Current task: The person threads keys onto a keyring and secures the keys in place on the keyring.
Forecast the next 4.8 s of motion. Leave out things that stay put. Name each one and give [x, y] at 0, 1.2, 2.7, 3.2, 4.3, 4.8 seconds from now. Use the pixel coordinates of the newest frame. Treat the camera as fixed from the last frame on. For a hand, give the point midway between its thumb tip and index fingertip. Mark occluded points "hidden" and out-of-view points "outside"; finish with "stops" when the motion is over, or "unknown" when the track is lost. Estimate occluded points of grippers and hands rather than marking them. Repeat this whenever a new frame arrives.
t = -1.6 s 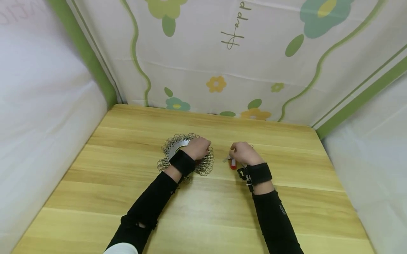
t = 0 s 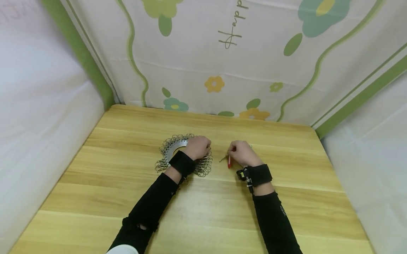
key with red tag: [228, 159] [216, 153] [213, 154] stops
right hand: [229, 154] [214, 151] [208, 149] [204, 150] stops

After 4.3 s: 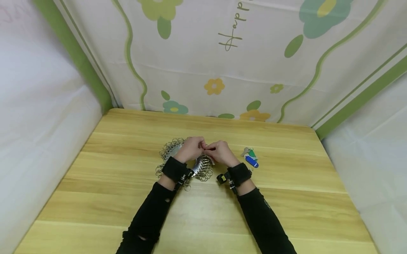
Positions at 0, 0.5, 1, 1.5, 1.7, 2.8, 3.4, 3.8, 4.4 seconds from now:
left hand: [203, 149] [205, 151] [204, 153] [204, 156] stops

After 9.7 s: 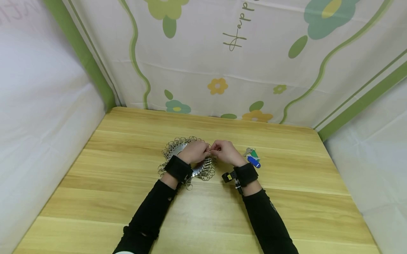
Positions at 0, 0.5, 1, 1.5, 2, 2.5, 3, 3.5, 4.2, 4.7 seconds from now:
key with red tag: [214, 155] [215, 155] [214, 156] [215, 155] [215, 155] [215, 155] [214, 155] [216, 155] [218, 150] [218, 148]
right hand: [210, 152] [213, 150] [211, 152] [213, 151] [211, 152] [213, 150] [212, 152] [215, 153] [219, 149] [218, 148]

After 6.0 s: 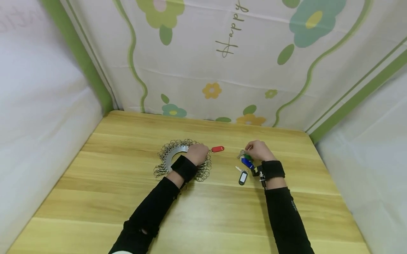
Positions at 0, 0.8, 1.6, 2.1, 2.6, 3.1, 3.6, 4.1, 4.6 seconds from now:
key with green tag: [246, 155] [246, 155] [246, 154] [244, 150] [244, 150] stops
right hand: [246, 152] [249, 153] [245, 149] [245, 143] [244, 143] [244, 141] [242, 139] [241, 142] [239, 144]

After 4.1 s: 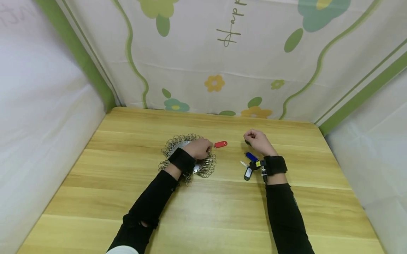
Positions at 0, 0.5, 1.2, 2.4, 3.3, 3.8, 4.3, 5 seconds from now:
key with green tag: [247, 142] [246, 143] [230, 147] [217, 144] stops
left hand: [207, 154] [207, 149] [212, 150] [211, 147] [210, 146] [208, 148] stops
right hand: [245, 137] [244, 139] [229, 146] [210, 148] stops

